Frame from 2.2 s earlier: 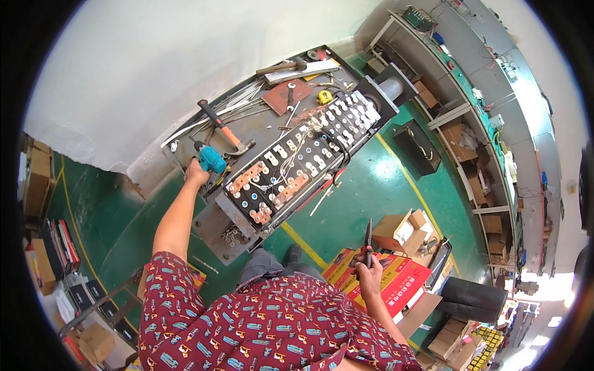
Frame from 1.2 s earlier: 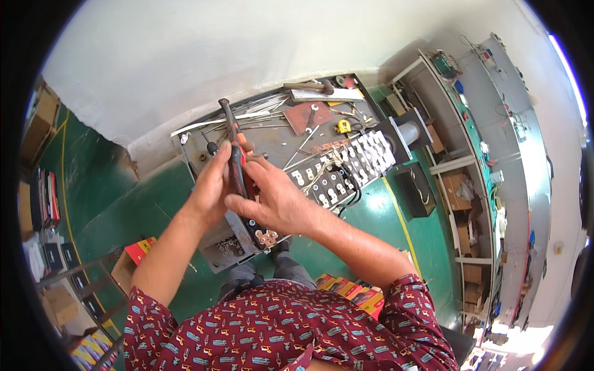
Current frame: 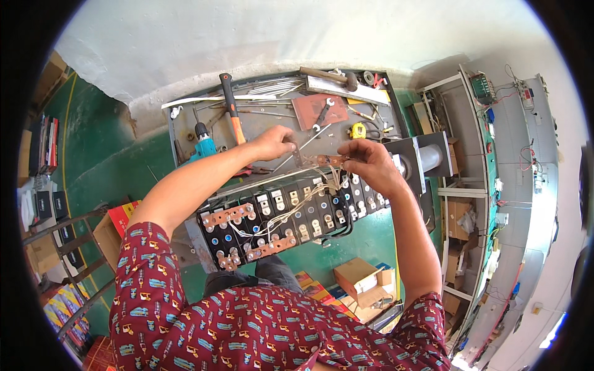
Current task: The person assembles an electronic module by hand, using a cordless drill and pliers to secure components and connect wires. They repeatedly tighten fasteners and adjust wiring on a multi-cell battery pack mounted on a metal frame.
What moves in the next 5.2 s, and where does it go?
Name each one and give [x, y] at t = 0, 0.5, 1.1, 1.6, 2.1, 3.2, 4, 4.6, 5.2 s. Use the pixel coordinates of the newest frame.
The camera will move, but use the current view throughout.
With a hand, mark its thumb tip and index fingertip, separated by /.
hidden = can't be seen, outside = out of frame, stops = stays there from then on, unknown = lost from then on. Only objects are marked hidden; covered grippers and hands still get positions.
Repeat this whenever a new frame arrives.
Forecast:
wired copper busbar: [301, 159] [293, 138] [292, 127] [294, 125] [296, 126] hidden [328, 142] [331, 141] [332, 154]
left hand: [294, 148]/[293, 148] [285, 128]/[286, 129] [275, 136]/[273, 123] [276, 134]/[277, 119] [274, 131]/[280, 124] [287, 157]/[288, 158] [312, 148]/[317, 145] [315, 146]/[323, 144] [322, 162]/[311, 164]
right hand: [344, 166]/[340, 153] [343, 165]/[339, 152] [341, 164]/[338, 153] [342, 164]/[339, 152] [344, 162]/[339, 152] [354, 163]/[346, 152] [356, 167]/[350, 159] [346, 156]/[342, 136] [350, 154]/[348, 149]

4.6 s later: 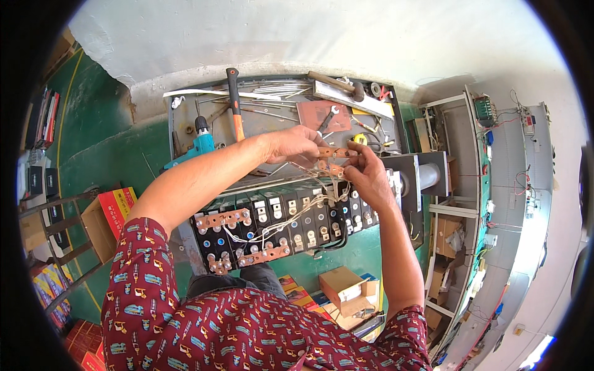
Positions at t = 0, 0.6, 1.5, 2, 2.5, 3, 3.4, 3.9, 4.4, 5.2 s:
wired copper busbar: [335, 152] [335, 165] [339, 167] [336, 167] [339, 168] [338, 166] [332, 158] hidden hidden hidden
wired copper busbar: hidden hidden [303, 135] [304, 149] [305, 162] [295, 131] [287, 136] [301, 159] [284, 158] [276, 158]
black cable bundle: [343, 232] [343, 232] [343, 232] [343, 232] [343, 232] [343, 232] [343, 232] [343, 232] [335, 233] [355, 234]
left hand: [318, 155]/[326, 154] [321, 171]/[310, 172] [299, 134]/[302, 138] [305, 169]/[311, 148] [296, 166]/[292, 164] [284, 143]/[286, 126] [279, 148]/[283, 140] [290, 174]/[291, 166] [279, 169]/[279, 165] [271, 165]/[272, 163]
right hand: [349, 169]/[346, 148] [354, 168]/[352, 162] [358, 171]/[357, 166] [358, 171]/[357, 165] [358, 171]/[359, 165] [356, 171]/[355, 163] [345, 164]/[345, 148] [341, 198]/[341, 175] [341, 200]/[347, 185] [356, 199]/[358, 194]

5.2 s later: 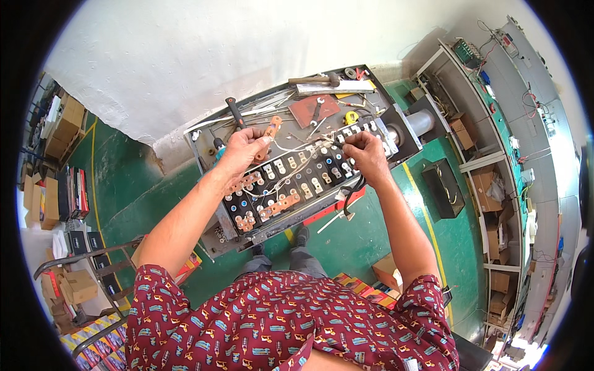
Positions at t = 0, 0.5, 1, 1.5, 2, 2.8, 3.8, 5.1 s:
wired copper busbar: [270, 133] [271, 144] [274, 154] [281, 160] stops
black cable bundle: [357, 176] [356, 176] [356, 174] [355, 171] [351, 167] [352, 169] [352, 167] [352, 163]
left hand: [268, 138]/[269, 138] [268, 146]/[270, 145] [271, 156]/[275, 153] [278, 159]/[282, 158] [280, 161]/[285, 159] [279, 161]/[284, 158] [280, 159]/[284, 157] [270, 174]/[265, 165]
right hand: [345, 146]/[347, 143] [344, 153]/[344, 148] [348, 154]/[348, 149] [350, 156]/[349, 148] [348, 158]/[348, 149] [351, 175]/[357, 161] [351, 175]/[358, 161] [305, 160]/[304, 154]

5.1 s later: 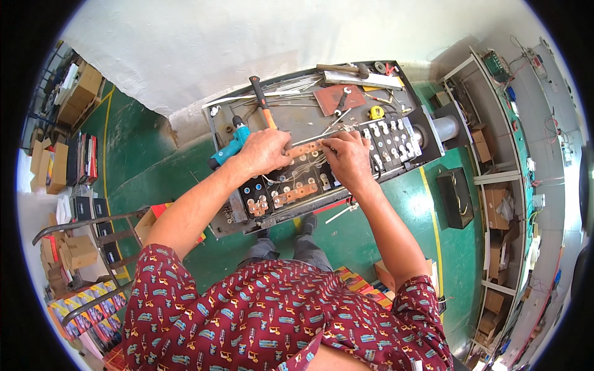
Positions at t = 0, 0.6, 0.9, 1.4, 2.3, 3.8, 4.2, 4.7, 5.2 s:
left hand: [287, 160]/[283, 150] [289, 160]/[283, 150] [274, 144]/[272, 126] [213, 228]/[215, 225] [233, 215]/[231, 211] [230, 225]/[229, 222] [239, 219]/[240, 215] [242, 233]/[243, 231] [241, 235]/[241, 234]
right hand: [326, 150]/[326, 143] [326, 149]/[323, 144] [343, 140]/[333, 132] [361, 216]/[350, 215] [255, 252]/[252, 248] [250, 245]/[250, 239] [252, 246]/[252, 240] [251, 243]/[253, 236] [243, 242]/[245, 238]

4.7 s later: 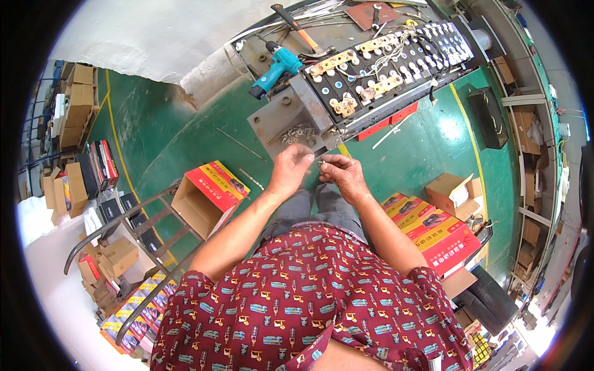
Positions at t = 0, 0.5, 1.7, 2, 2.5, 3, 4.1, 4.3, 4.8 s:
small metal bolt: [321, 161] [316, 159] [311, 162] [311, 162] hidden hidden [332, 106] [365, 65] [359, 47]
left hand: [310, 157]/[310, 155] [312, 158]/[311, 157] [307, 158]/[307, 158] [307, 159]/[306, 159] [290, 146]/[288, 144] [290, 147]/[290, 145] [327, 106]/[331, 95] [343, 64]/[348, 58] [347, 55]/[348, 54]
right hand: [324, 166]/[322, 159] [316, 166]/[316, 162] [312, 168]/[313, 163] [312, 168]/[314, 163] [303, 141]/[310, 140] [306, 138]/[312, 138] [335, 124]/[333, 103] [369, 83]/[366, 67] [371, 58]/[366, 55]

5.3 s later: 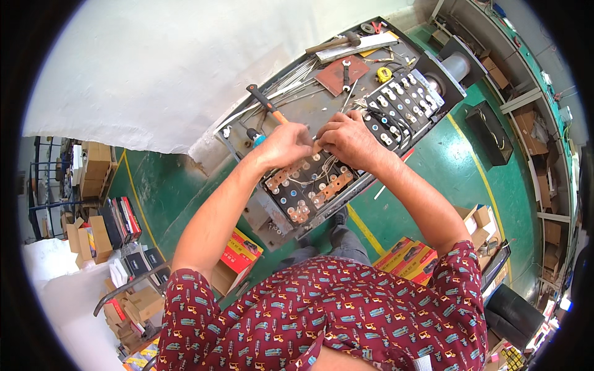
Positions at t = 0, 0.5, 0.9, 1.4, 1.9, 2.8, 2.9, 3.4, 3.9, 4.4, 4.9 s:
left hand: [308, 152]/[306, 151] [249, 166]/[252, 163] [276, 236]/[277, 230] [286, 239]/[288, 232] [296, 212]/[293, 210] [287, 223]/[284, 218] [286, 224]/[283, 219] [279, 230]/[277, 225] [276, 234]/[274, 229] stops
right hand: [328, 148]/[323, 146] [337, 151]/[335, 141] [301, 246]/[302, 238] [296, 223]/[300, 217] [309, 225]/[310, 221] [309, 226]/[309, 221] [309, 226]/[310, 221] [300, 232]/[301, 226] [287, 227]/[292, 226] [288, 225]/[293, 223] [290, 223]/[293, 218]

